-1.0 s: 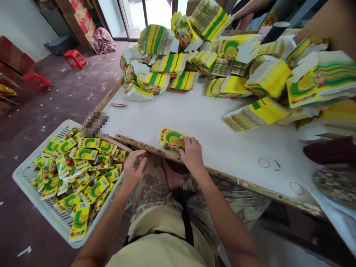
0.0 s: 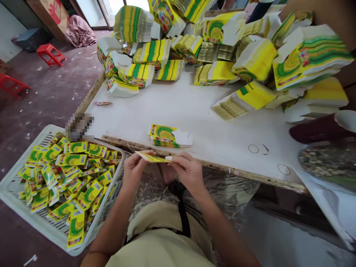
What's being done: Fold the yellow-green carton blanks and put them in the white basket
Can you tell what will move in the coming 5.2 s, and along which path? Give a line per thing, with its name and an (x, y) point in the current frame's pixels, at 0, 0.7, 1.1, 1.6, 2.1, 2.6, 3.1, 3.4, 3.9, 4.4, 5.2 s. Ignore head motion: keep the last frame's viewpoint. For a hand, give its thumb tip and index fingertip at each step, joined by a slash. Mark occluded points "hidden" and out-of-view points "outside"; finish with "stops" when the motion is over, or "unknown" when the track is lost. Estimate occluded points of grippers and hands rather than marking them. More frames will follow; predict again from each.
yellow-green carton blank: (153, 157) (166, 170) (161, 166) (159, 162) (116, 158) hidden hidden hidden hidden hidden hidden
yellow-green carton blank: (169, 135) (169, 135) (169, 135) (169, 135) (169, 135) (160, 135) (131, 166) (150, 160) (155, 163) (161, 176) (154, 167)
left hand: (146, 159)/(148, 153) (165, 181)/(165, 162) (164, 174)/(158, 155) (158, 172)/(155, 155) (118, 168)/(110, 154) (150, 170)/(144, 155) (134, 154)/(143, 157) (151, 160)/(152, 150) (159, 184)/(155, 152) (163, 179)/(162, 161) (156, 171)/(155, 159)
right hand: (172, 162)/(172, 162) (163, 171)/(155, 156) (166, 167)/(160, 155) (168, 168)/(163, 162) (166, 151)/(170, 136) (173, 145)/(176, 132) (148, 182)/(148, 165) (164, 167)/(163, 162) (162, 175)/(159, 176) (163, 171)/(155, 159) (165, 169)/(159, 159)

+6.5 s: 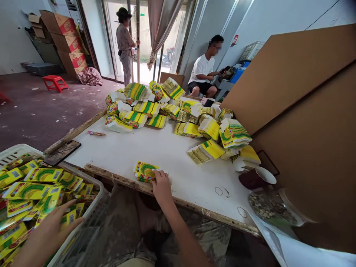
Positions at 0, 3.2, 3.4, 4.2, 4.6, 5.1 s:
yellow-green carton blank: (148, 171) (120, 204) (134, 210) (153, 206) (149, 199) (146, 202)
left hand: (87, 217)/(82, 203) (119, 204)/(118, 198) (103, 211)/(121, 186) (147, 213)/(145, 194) (145, 209)/(137, 188) (140, 213)/(141, 189)
right hand: (153, 182)/(152, 172) (129, 217)/(131, 209) (145, 207)/(143, 204) (149, 198)/(146, 190) (153, 204)/(147, 194) (148, 209)/(143, 200)

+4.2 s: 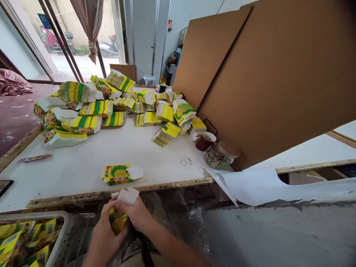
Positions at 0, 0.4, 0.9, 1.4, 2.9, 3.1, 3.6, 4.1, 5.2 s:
yellow-green carton blank: (121, 211) (117, 206) (115, 211) (110, 219) hidden hidden hidden hidden hidden
black smartphone: (4, 188) (4, 188) (4, 188) (4, 188) (4, 188) (4, 188) outside outside (13, 187)
left hand: (121, 219)/(113, 203) (120, 216)/(107, 200) (115, 222)/(111, 198) (113, 233)/(105, 199) outside (59, 224)/(54, 223) (11, 192)/outside outside (23, 181)/(6, 182)
right hand: (116, 204)/(114, 198) (122, 208)/(114, 202) (120, 215)/(113, 210) (112, 232)/(108, 223) (126, 227)/(130, 228) (133, 203)/(137, 210) (133, 204)/(133, 206) (130, 204)/(134, 207) (128, 201)/(134, 204)

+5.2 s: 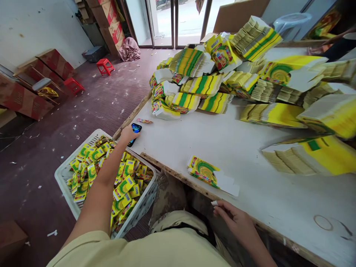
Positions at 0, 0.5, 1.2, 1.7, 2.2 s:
left hand: (139, 134)/(132, 130) (135, 132)/(127, 124) (176, 239)/(176, 230) (181, 230)/(179, 227) (184, 234)/(181, 228)
right hand: (216, 207)/(213, 207) (198, 218)/(195, 215) (201, 243)/(196, 234) (196, 239)/(198, 235) (191, 240)/(195, 235)

